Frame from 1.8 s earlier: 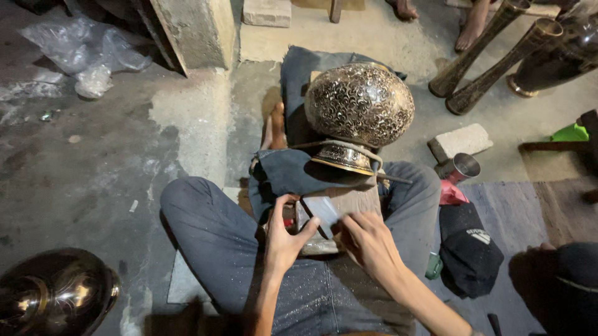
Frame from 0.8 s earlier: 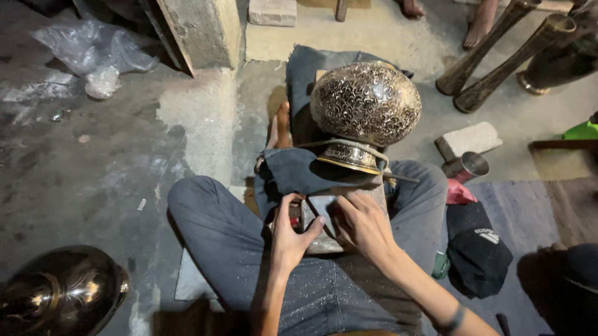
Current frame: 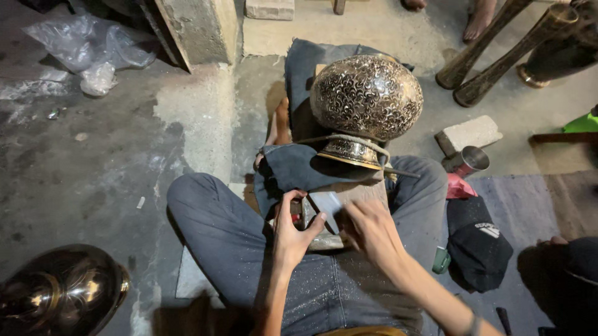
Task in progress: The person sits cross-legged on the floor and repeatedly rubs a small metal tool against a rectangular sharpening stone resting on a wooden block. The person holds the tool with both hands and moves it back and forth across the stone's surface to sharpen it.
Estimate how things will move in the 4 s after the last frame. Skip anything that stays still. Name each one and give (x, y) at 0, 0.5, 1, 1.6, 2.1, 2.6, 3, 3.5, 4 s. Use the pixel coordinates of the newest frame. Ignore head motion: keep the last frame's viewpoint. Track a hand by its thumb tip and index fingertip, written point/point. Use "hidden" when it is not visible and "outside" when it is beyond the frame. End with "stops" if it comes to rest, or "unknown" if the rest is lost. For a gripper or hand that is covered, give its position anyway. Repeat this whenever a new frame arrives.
small metal engraving chisel: hidden hidden hidden hidden hidden (352, 240) (365, 263) (383, 261) (404, 259)
red-handled tool: (295, 217) (296, 217) (296, 218) (296, 217) (295, 219) (324, 221) (333, 227) (348, 239) hidden
left hand: (324, 215)/(302, 193) (324, 215)/(303, 193) (324, 216)/(305, 197) (324, 214)/(305, 196) (322, 216)/(304, 199) (331, 231)/(329, 206) (360, 250)/(365, 235) (389, 238)/(396, 230) (398, 257)/(409, 236)
right hand: (342, 224)/(345, 211) (344, 224)/(342, 203) (346, 227)/(346, 207) (345, 226)/(345, 205) (335, 208)/(339, 194) (355, 246)/(356, 230) (369, 266)/(371, 252) (389, 257)/(402, 242) (410, 271)/(418, 253)

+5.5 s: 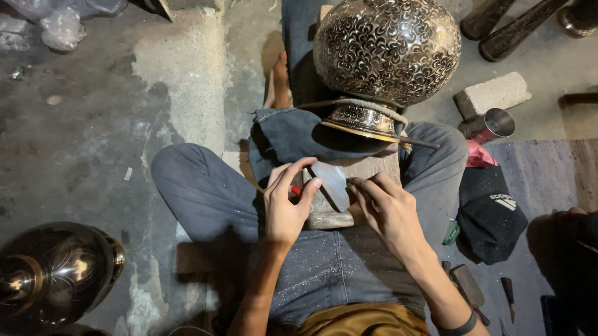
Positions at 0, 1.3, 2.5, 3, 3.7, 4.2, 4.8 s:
small metal engraving chisel: (353, 186) (360, 182) stops
left hand: (318, 180)/(310, 159) (327, 182)/(314, 159) (328, 181)/(316, 157) stops
right hand: (357, 195)/(353, 180) (362, 189)/(362, 179) (367, 184)/(368, 174) (362, 186)/(361, 177) (365, 188)/(359, 175) (363, 187)/(361, 177) (366, 189)/(365, 180)

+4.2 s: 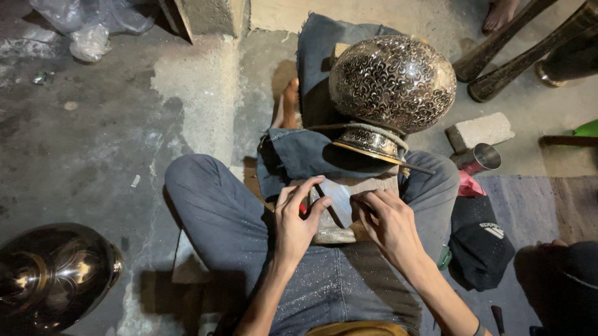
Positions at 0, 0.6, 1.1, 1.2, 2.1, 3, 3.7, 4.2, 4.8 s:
right hand: (360, 210)/(358, 200) (363, 213)/(362, 203) (361, 207)/(359, 197) (357, 202)/(358, 193) (358, 207)/(358, 197) (356, 198)/(356, 191) (357, 200)/(361, 194) (356, 206)/(359, 198) (352, 203)/(359, 195)

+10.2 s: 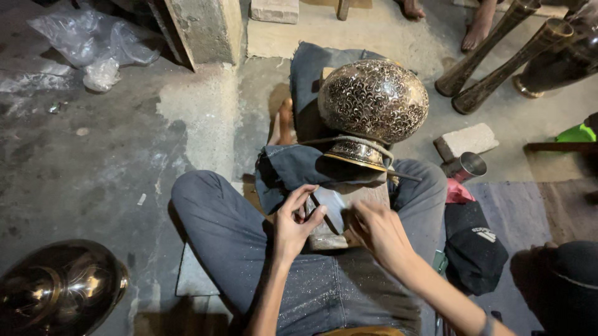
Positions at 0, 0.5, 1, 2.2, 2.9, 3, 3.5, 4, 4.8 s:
small metal engraving chisel: hidden (373, 225) (374, 259) (403, 276) (355, 217) (355, 216) (354, 216) (362, 224) (354, 217)
red-handled tool: hidden (293, 219) (367, 223) (374, 224) (302, 228) stops
left hand: (324, 208)/(313, 187) (313, 212)/(306, 194) (373, 256)/(377, 228) (386, 246)/(402, 242) (325, 221)/(310, 195) (329, 225)/(309, 191) stops
right hand: (345, 217)/(352, 211) (366, 230)/(367, 222) (380, 266)/(376, 250) (404, 297)/(410, 267) (355, 222)/(354, 210) (355, 220)/(353, 210) (356, 224)/(355, 213) (357, 228)/(355, 218) (353, 221)/(352, 211)

